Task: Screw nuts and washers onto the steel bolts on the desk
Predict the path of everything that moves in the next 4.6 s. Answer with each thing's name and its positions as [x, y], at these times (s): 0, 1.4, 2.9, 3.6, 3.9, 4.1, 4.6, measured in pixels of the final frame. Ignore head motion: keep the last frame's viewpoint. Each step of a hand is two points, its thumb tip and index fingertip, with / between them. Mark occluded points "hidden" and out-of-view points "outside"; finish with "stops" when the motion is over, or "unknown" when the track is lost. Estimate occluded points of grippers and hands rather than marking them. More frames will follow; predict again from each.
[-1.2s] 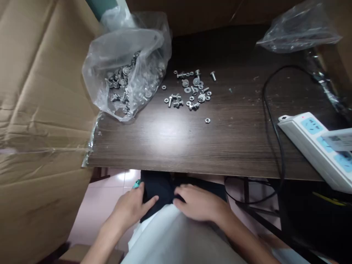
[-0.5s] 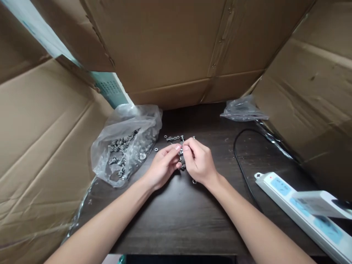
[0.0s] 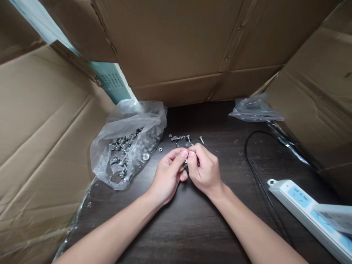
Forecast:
small steel bolt: [186, 153] hidden hidden hidden [177, 149] stops
left hand: [191, 151]/[189, 154] [193, 163]/[187, 158] [181, 155]/[176, 163] [176, 152]/[181, 145] [175, 153]/[179, 149] [177, 155]/[181, 147] [177, 153]/[177, 150]

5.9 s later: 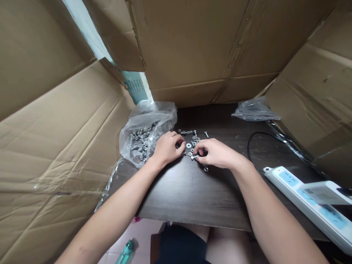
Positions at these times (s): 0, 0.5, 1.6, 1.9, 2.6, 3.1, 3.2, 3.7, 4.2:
small steel nut: [195, 156] hidden [193, 139] [191, 134] [190, 140] [190, 141] [190, 141] [193, 140] [193, 140]
left hand: [183, 142]/[183, 143] [192, 143]/[184, 154] [192, 149]/[194, 141] [190, 140]/[191, 137] [188, 143]/[188, 141] stops
right hand: [200, 158]/[195, 157] [195, 154]/[193, 158] [192, 138]/[195, 136] [191, 133]/[192, 135] [193, 139]/[189, 141] [192, 140]/[191, 144] [192, 140]/[192, 146] [193, 138]/[194, 144] [195, 138]/[197, 144]

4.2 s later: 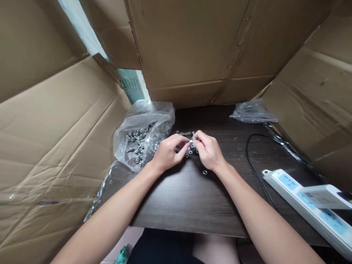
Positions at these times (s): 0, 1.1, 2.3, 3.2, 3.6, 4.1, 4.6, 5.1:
right hand: [194, 140]/[196, 146] [192, 141]/[193, 146] [191, 139]/[192, 147] [191, 139]/[190, 143] stops

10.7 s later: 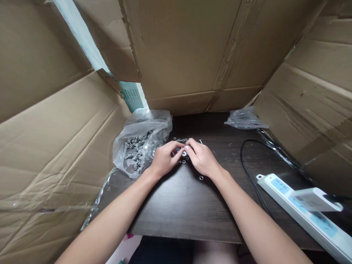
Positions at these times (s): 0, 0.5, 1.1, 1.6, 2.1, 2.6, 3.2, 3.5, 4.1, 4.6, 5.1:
left hand: [183, 149]/[184, 148] [184, 150]/[185, 148] [184, 150]/[185, 148] [184, 150]/[185, 149] [184, 151]/[185, 150] [186, 153]/[187, 151] [185, 151]/[185, 150] [185, 153]/[186, 152] [185, 155]/[185, 156] [185, 153]/[185, 154] [185, 151]/[186, 152]

